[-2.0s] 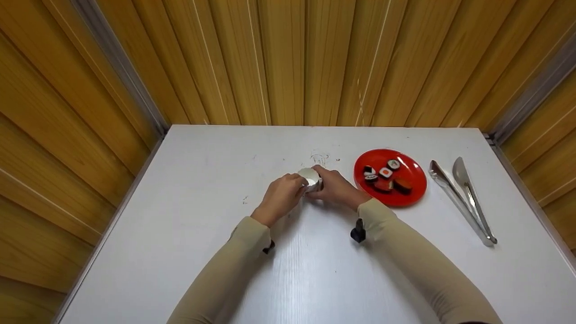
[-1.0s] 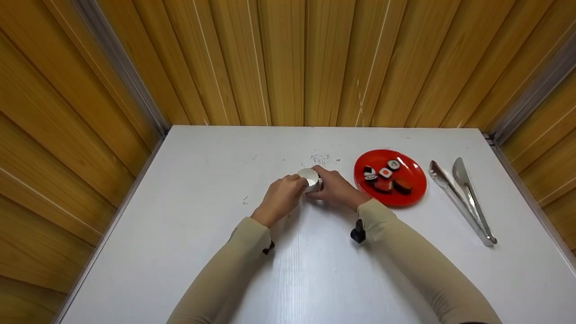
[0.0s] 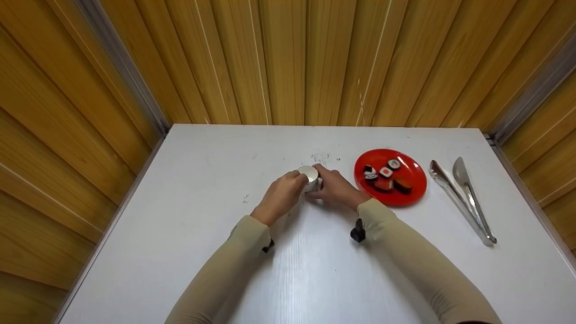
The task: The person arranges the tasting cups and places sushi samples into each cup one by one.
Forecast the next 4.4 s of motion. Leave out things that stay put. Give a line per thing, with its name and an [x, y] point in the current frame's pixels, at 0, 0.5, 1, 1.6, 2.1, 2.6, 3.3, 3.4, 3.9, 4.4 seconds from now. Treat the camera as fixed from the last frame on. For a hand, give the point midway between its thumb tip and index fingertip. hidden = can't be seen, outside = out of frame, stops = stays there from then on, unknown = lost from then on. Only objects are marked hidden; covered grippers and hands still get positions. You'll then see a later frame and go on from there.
white patterned paper cup: [308, 176] [308, 172] [302, 165] [292, 165] [279, 165] [268, 165] [258, 165] [255, 165] [246, 166] [239, 168]
left hand: [310, 187] [311, 184] [307, 178] [296, 177] [284, 175] [273, 175] [263, 176] [261, 176] [252, 177] [245, 178]

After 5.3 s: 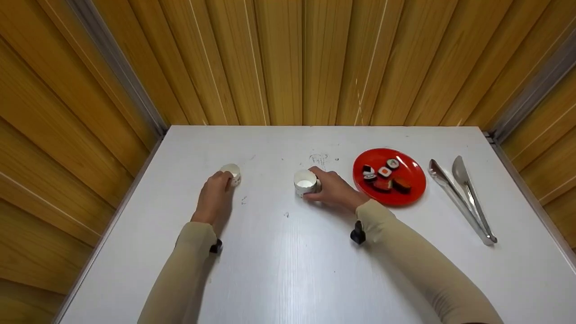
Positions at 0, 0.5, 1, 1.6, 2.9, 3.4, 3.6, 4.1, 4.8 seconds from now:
stack of white paper tasting cups: [305, 184] [305, 183] [305, 183] [306, 184] [309, 186] [312, 187] [313, 187] [315, 188] [319, 191]
left hand: [232, 188] [233, 187] [235, 187] [237, 179] [262, 175] [277, 177] [281, 180] [294, 182] [312, 190]
right hand: [308, 190] [308, 190] [309, 191] [308, 190] [312, 192] [314, 193] [316, 194] [318, 195] [322, 197]

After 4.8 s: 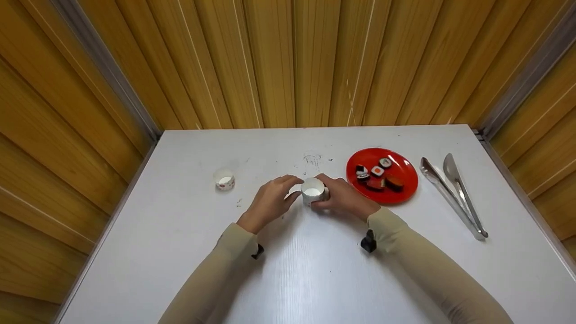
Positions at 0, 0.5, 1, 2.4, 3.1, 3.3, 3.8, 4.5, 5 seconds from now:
white patterned paper cup: hidden [314, 189] [314, 189] [315, 189] [315, 189] [315, 189] [315, 186] [314, 180] [311, 176]
left hand: [306, 191] [315, 197] [315, 203] [315, 201] [315, 201] [316, 200] [316, 198] [316, 192] [313, 189]

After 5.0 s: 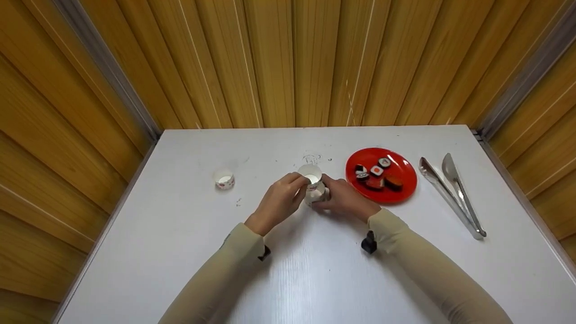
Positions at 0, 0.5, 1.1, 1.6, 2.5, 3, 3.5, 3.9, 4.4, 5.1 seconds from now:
stack of white paper tasting cups: [316, 193] [315, 192] [314, 193] [315, 192] [321, 196] [325, 198] [327, 200] stops
white patterned paper cup: [311, 176] [306, 173] [291, 172] [281, 172] [270, 171] stops
left hand: [313, 188] [307, 186] [296, 182] [285, 183] [274, 183] [273, 183] [273, 183] [273, 184] [273, 183] [279, 180]
right hand: [318, 197] [318, 198] [317, 198] [319, 198] [324, 203] [328, 205] [331, 207] stops

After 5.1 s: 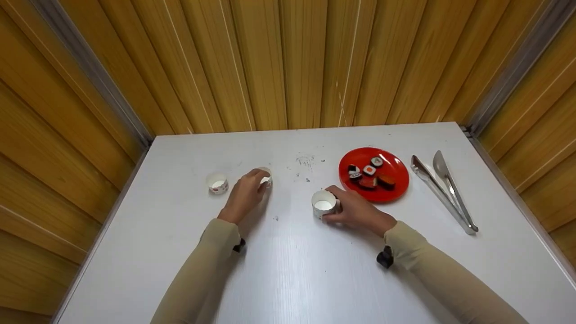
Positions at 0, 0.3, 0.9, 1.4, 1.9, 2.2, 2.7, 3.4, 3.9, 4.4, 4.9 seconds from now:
left hand: [272, 183] [276, 182] [287, 185] [300, 189] [316, 196] [323, 202] [330, 210] [328, 214] stops

